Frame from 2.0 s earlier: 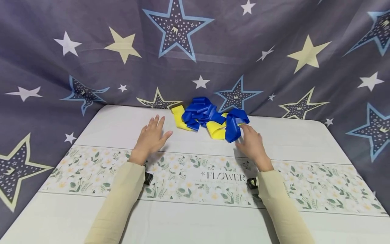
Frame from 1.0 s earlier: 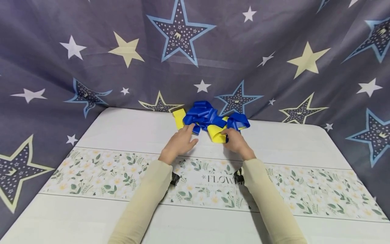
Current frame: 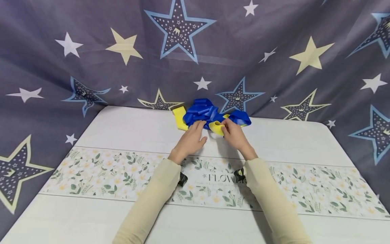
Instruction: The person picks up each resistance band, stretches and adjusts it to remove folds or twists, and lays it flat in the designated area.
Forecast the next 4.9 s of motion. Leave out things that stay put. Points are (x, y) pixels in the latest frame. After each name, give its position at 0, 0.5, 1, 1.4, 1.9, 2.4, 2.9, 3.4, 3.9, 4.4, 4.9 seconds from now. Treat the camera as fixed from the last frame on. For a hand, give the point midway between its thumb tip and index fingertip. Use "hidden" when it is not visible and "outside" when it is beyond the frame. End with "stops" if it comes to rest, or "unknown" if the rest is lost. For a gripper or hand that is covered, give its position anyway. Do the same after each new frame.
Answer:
yellow resistance band: (216, 127) (219, 125) (220, 133) (219, 134) (218, 140) (219, 146) (219, 155) (215, 159) (205, 163) (192, 166) (178, 169)
left hand: (202, 129) (211, 131) (210, 138) (207, 143) (207, 154) (210, 167) (207, 180) (199, 191) (188, 201) (174, 207) (157, 210)
right hand: (217, 127) (218, 122) (217, 138) (217, 138) (221, 131) (221, 128) (221, 126) (220, 125) (210, 128) (198, 129) (182, 133)

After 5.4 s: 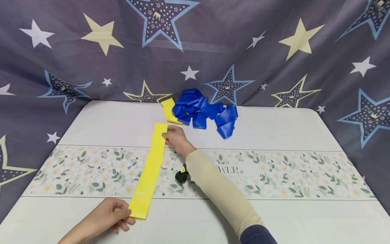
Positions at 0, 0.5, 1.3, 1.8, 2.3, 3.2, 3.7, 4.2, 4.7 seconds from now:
yellow resistance band: (152, 169) (145, 171) (145, 171) (142, 160) stops
left hand: (128, 214) (126, 219) (122, 220) (126, 207) (142, 188) (185, 130) (190, 127) (192, 123) (192, 117)
right hand: (160, 130) (152, 133) (173, 130) (190, 128) (204, 126) (201, 128) (199, 128) (202, 129) (197, 129)

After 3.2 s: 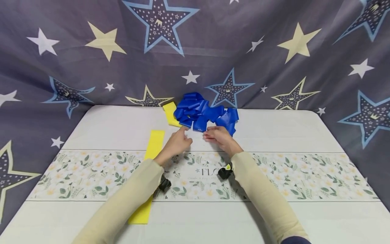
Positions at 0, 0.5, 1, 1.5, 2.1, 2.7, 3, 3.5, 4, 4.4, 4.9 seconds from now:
blue resistance band: (200, 123) (201, 122) (203, 122) (202, 122) (199, 126) (194, 129) (193, 132) (194, 136) stops
left hand: (186, 133) (191, 130) (193, 126) (193, 120) (190, 124) (189, 138) (189, 147) (192, 153) (185, 145) (188, 136) (190, 128)
right hand: (203, 130) (201, 130) (203, 132) (199, 131) (202, 131) (201, 136) (200, 145) (195, 144) (194, 146) (195, 147) (200, 139)

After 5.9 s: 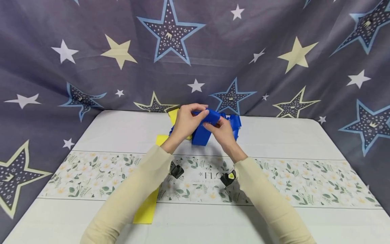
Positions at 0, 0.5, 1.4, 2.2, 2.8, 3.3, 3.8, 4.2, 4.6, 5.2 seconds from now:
blue resistance band: (205, 126) (208, 120) (215, 109) (219, 114) (206, 118) (197, 123) (195, 128) (192, 133) (186, 140) (180, 144)
left hand: (204, 110) (209, 96) (218, 75) (218, 76) (205, 77) (195, 81) (192, 81) (185, 84) (175, 89) (164, 94)
right hand: (201, 119) (204, 113) (203, 119) (203, 116) (205, 136) (199, 138) (196, 146) (194, 154) (196, 159) (198, 169)

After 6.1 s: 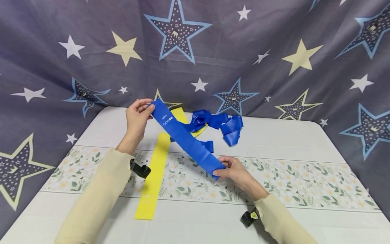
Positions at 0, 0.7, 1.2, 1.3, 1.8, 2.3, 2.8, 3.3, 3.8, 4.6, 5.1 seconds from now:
blue resistance band: (185, 142) (172, 148) (156, 147) (153, 148) (155, 146) (158, 142) (164, 145) (173, 151) (171, 165) (168, 173) (167, 174)
left hand: (149, 104) (128, 129) (112, 136) (109, 136) (110, 144) (120, 157) (145, 176) (162, 192) (162, 206) (162, 213) (159, 212)
right hand: (210, 169) (209, 165) (194, 157) (191, 156) (192, 141) (193, 127) (190, 116) (185, 123) (179, 128) (176, 134) (179, 135)

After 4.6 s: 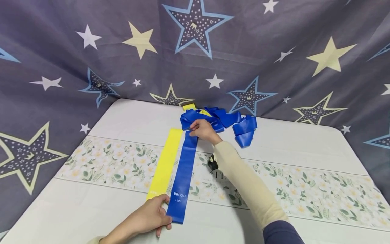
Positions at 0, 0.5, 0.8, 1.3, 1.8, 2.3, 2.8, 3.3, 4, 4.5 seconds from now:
blue resistance band: (183, 176) (182, 176) (183, 174) (187, 173) (192, 173) (197, 176) stops
left hand: (170, 212) (167, 210) (166, 207) (165, 214) (168, 213) (172, 207) (178, 193) (185, 184) (189, 172) (199, 152)
right hand: (187, 132) (190, 132) (190, 132) (190, 132) (191, 132) (202, 129) (220, 128) (222, 132) (215, 129) (215, 124)

